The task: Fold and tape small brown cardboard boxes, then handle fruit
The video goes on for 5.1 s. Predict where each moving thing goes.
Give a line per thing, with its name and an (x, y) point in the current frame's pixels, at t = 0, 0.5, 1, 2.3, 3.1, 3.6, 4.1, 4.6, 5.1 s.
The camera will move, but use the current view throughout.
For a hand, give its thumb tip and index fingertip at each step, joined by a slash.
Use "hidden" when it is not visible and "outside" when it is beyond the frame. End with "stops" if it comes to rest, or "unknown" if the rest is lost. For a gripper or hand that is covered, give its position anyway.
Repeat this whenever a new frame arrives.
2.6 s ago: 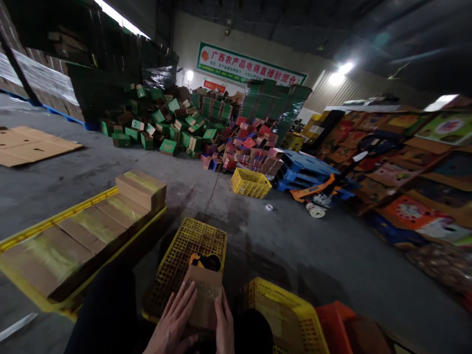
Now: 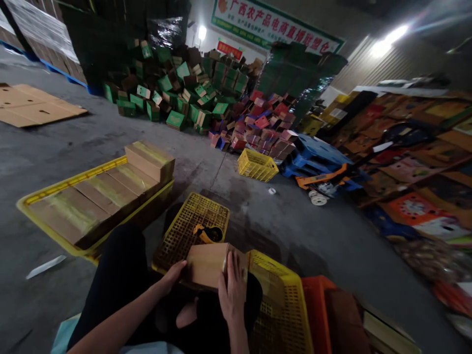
small taped brown cardboard box: (214, 267) (196, 263) (191, 262) stops
left hand: (190, 259)/(194, 263) (166, 259)/(166, 246) (169, 271)/(165, 249) (170, 274)/(184, 258) (175, 273)/(176, 248) (167, 263)/(179, 248) (178, 264)/(177, 244) (176, 256)/(167, 237) (177, 253)/(166, 235)
right hand: (222, 270)/(230, 251) (223, 271)/(229, 260) (208, 272)/(218, 260) (180, 271)/(184, 257) (197, 266)/(204, 256) (178, 262)/(180, 248) (210, 268)/(216, 256) (219, 261)/(216, 259) (223, 257)/(215, 259)

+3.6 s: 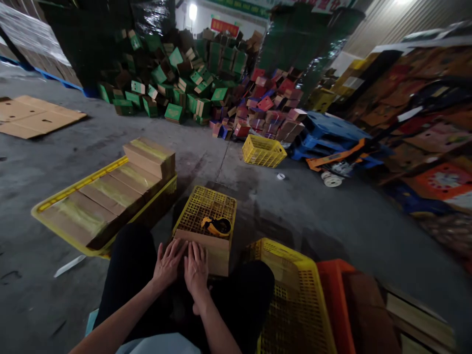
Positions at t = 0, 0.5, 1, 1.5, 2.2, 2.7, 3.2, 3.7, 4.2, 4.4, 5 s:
left hand: (176, 259)/(187, 243) (187, 259)/(184, 240) (184, 252)/(175, 234) (186, 248)/(173, 231) (180, 262)/(170, 243) (181, 260)/(170, 244) (183, 263)/(169, 242) (188, 276)/(200, 251) (178, 272)/(190, 246) (171, 272)/(182, 245) (167, 283)/(175, 257)
right hand: (187, 258)/(188, 243) (220, 261)/(226, 249) (229, 254)/(226, 251) (233, 249)/(225, 251) (232, 252)/(221, 255) (232, 261)/(226, 258) (221, 267)/(230, 258) (203, 270)/(203, 252) (191, 271)/(200, 253) (188, 271)/(199, 251) (187, 271)/(183, 252)

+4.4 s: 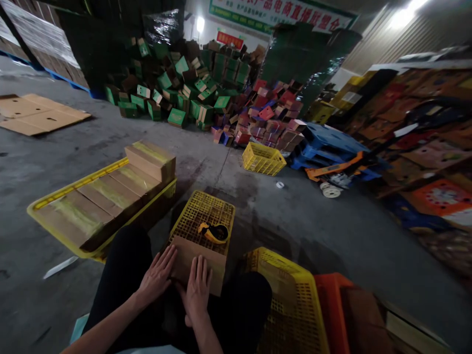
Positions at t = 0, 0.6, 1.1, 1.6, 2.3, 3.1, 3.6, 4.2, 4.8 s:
small taped brown cardboard box: (196, 265) (195, 263) (195, 263) (194, 264) (194, 264) (194, 265) (192, 258) (193, 260) (212, 268)
left hand: (165, 278)/(178, 250) (160, 290)/(169, 263) (159, 283)/(169, 263) (165, 272)/(172, 257) (179, 272)/(180, 252) (177, 270)/(170, 247) (176, 263)/(173, 241) (201, 292)/(207, 260) (212, 292)/(224, 265)
right hand: (182, 278)/(195, 257) (181, 278)/(178, 258) (166, 263)/(165, 250) (174, 267)/(178, 251) (215, 270)/(225, 260) unknown

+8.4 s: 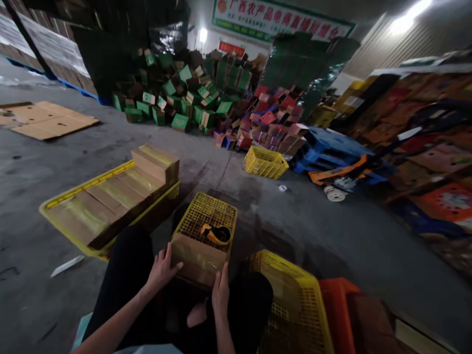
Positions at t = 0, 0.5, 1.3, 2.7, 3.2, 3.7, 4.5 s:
left hand: (177, 262)/(169, 243) (187, 267)/(180, 244) (205, 285)/(210, 258) (178, 261)/(174, 241) (169, 249)/(171, 240) (163, 245)/(171, 240) (172, 253)/(173, 241)
right hand: (219, 274)/(227, 262) (208, 273)/(221, 261) (216, 270)/(224, 261) (212, 276)/(219, 262) (179, 270)/(180, 251) (166, 262)/(170, 241) (209, 285)/(219, 270)

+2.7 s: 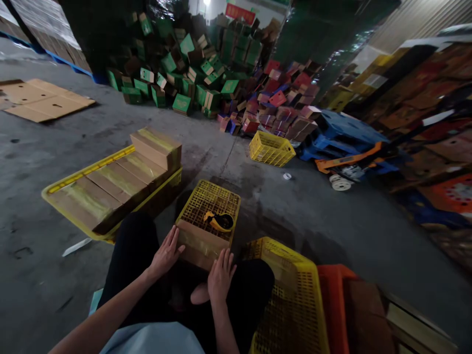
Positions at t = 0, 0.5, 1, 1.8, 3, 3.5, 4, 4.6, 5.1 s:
left hand: (183, 246)/(179, 228) (174, 236)/(176, 226) (167, 232)/(175, 226) (177, 239)/(177, 227) (177, 238)/(177, 227) (180, 244)/(177, 230) (191, 267)/(199, 252) (180, 261)/(181, 242) (190, 265)/(193, 245)
right hand: (216, 261)/(223, 248) (184, 255)/(185, 237) (171, 247)/(175, 228) (213, 270)/(223, 256) (201, 271)/(206, 257) (197, 274)/(205, 258) (201, 274)/(204, 258) (185, 267)/(193, 250) (203, 265)/(211, 251)

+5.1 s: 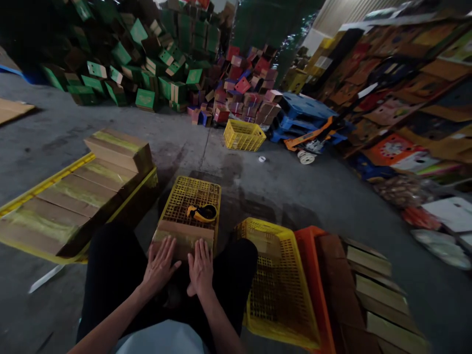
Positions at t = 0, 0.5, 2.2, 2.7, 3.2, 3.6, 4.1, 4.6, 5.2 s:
small taped brown cardboard box: (184, 242) (183, 242) (184, 236) (188, 229) stops
left hand: (178, 259)/(177, 240) (187, 265)/(197, 244) (188, 251)/(189, 231) (172, 232)/(160, 220) (162, 224)/(161, 218) (159, 223)/(161, 218) unknown
right hand: (191, 256)/(197, 241) (201, 249)/(208, 236) unknown

